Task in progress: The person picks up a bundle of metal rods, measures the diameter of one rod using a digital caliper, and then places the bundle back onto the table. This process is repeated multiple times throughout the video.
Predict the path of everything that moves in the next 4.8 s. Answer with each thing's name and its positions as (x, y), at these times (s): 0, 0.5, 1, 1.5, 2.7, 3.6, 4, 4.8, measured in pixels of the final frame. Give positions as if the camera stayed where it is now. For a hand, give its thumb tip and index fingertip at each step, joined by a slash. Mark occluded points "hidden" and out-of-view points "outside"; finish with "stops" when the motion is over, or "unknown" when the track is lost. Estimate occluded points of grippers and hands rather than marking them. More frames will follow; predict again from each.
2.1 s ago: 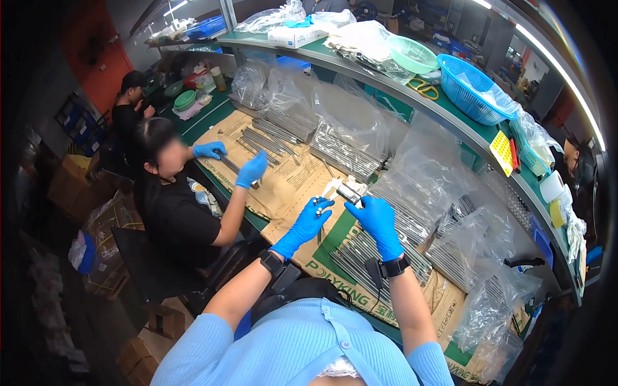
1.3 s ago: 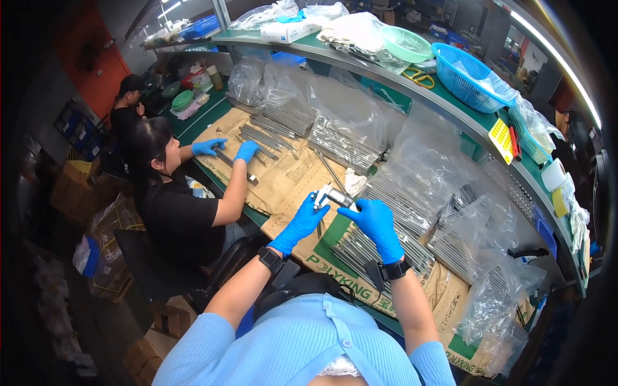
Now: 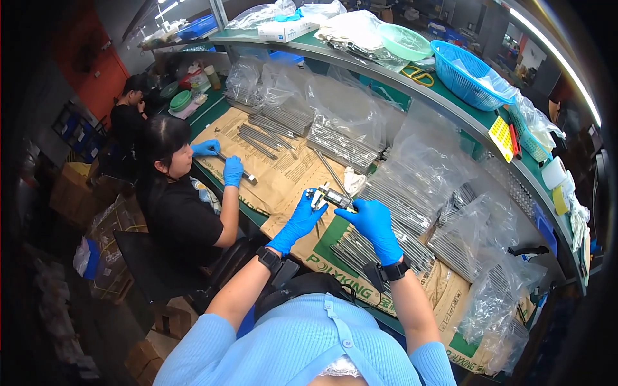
digital caliper: (334, 198) (340, 196) (351, 182) (443, 278) (410, 294) (405, 307) (404, 302) (396, 277)
bundle of metal rods: (314, 200) (311, 205) (320, 199) (374, 238) hidden hidden hidden hidden
bundle of metal rods: (331, 173) (331, 173) (331, 173) (331, 173) (331, 173) (331, 173) (336, 175) (310, 173)
left hand: (327, 206)/(321, 192) (322, 216)/(318, 197) (329, 208)/(336, 199) (379, 246)/(379, 247) (384, 262)/(390, 260) (340, 182)/(325, 180) (326, 177)/(311, 176) (317, 166)/(318, 175)
right hand: (337, 213)/(357, 214) (343, 211)/(363, 214) (351, 194)/(366, 200) (438, 284)/(439, 296) (405, 300)/(408, 310) (400, 314)/(401, 324) (399, 309)/(401, 318) (395, 287)/(401, 294)

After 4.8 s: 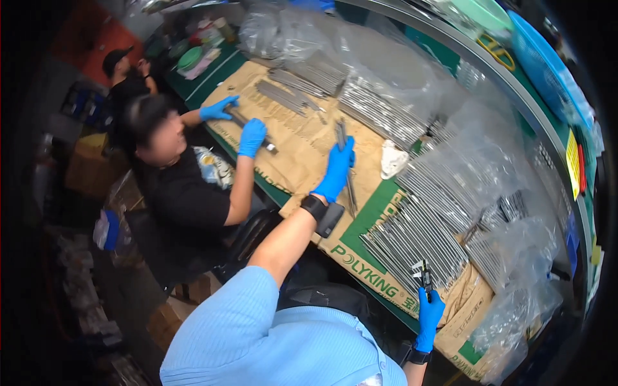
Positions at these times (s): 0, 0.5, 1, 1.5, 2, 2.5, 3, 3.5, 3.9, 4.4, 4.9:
digital caliper: (426, 280) (413, 223) (380, 192) (377, 192) (376, 178) (378, 188) (376, 191) (387, 179) (374, 178) (371, 191) (381, 174)
bundle of metal rods: (345, 164) (330, 206) (339, 231) (340, 228) (336, 222) (340, 211) (340, 219) (327, 226) (336, 205) (341, 217) (339, 220)
left hand: (353, 140)/(353, 150) (349, 177)/(355, 170) (355, 201)/(360, 191) (355, 203)/(362, 191) (351, 204)/(353, 189) (355, 195)/(354, 181) (356, 200)/(352, 183) (346, 204)/(350, 190) (354, 190)/(355, 177) (359, 196)/(355, 181) (356, 204)/(360, 183)
right hand: (423, 291)/(427, 298) (412, 239)/(425, 247) (381, 211)/(398, 210) (381, 212)/(399, 213) (379, 197)/(399, 196) (380, 208)/(400, 208) (379, 212)/(401, 213) (387, 197)/(410, 200) (373, 199)/(397, 199) (374, 210)/(397, 213) (382, 193)/(404, 194)

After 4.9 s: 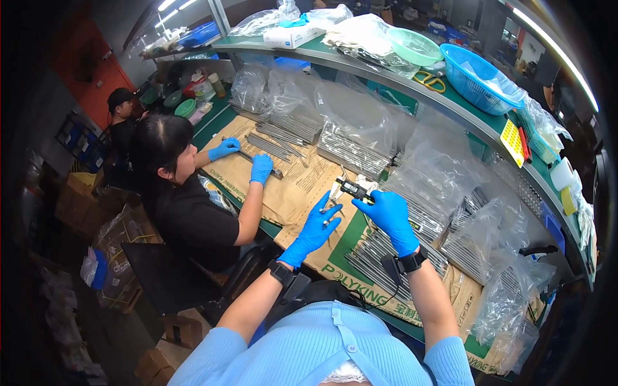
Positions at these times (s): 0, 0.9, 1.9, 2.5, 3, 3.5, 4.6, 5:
digital caliper: (353, 190) (352, 206) (458, 282) (431, 316) (419, 311) (415, 320) (375, 209) (361, 207)
bundle of metal rods: (325, 216) (326, 213) (376, 213) (416, 241) hidden hidden hidden hidden
bundle of metal rods: hidden hidden (353, 191) (353, 191) (353, 191) (352, 196) (332, 221) (336, 226)
left hand: (337, 220)/(338, 203) (340, 219)/(334, 206) (380, 219)/(382, 220) (422, 252)/(423, 248) (355, 198)/(352, 198) (351, 182)/(344, 185) (335, 214)/(340, 208) (342, 222)/(347, 215)
right hand: (356, 203)/(374, 204) (356, 221)/(374, 221) (454, 292)/(458, 303) (426, 324)/(429, 330) (415, 319)/(419, 327) (410, 326)/(414, 335) (377, 222)/(386, 217) (364, 223)/(377, 219)

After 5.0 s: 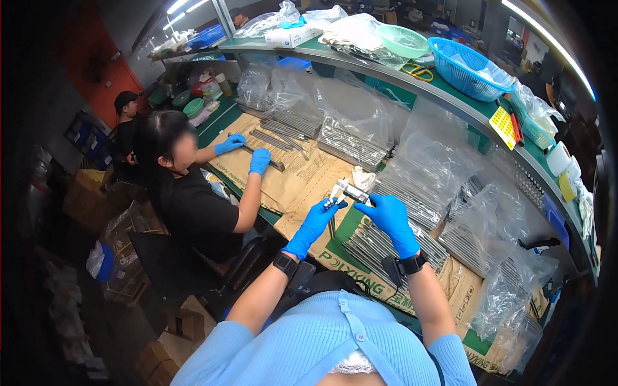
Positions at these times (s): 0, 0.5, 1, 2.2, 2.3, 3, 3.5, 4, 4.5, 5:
digital caliper: (354, 193) (357, 191) (344, 186) (358, 186) (354, 184) (346, 195) (348, 199) (343, 187) (431, 242) (439, 305)
bundle of metal rods: (330, 209) (332, 208) (327, 208) (319, 213) (322, 211) (326, 203) (327, 207) (319, 207) (360, 217) (418, 225)
left hand: (337, 207)/(342, 201) (338, 209)/(342, 200) (337, 214)/(340, 201) (329, 220)/(331, 203) (333, 215)/(335, 202) (338, 205)/(334, 195) (340, 211)/(337, 201) (328, 217)/(333, 206) (354, 226)/(361, 225) (415, 236)/(416, 235)
right hand: (357, 208)/(371, 205) (360, 205)/(375, 207) (347, 199)/(363, 197) (360, 199)/(378, 203) (355, 196)/(373, 198) (350, 209)/(367, 211) (351, 213)/(369, 213) (346, 199)/(363, 201) (428, 250)/(433, 258) (434, 311)/(435, 320)

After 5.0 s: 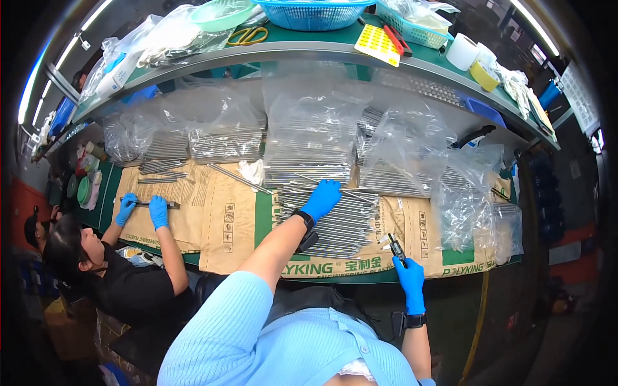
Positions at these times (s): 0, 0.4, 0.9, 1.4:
digital caliper: (397, 250) (387, 251) (386, 254) (384, 256)
left hand: (335, 197)/(335, 195) (333, 194)/(338, 187) (324, 200)/(330, 191) (314, 197)/(319, 189)

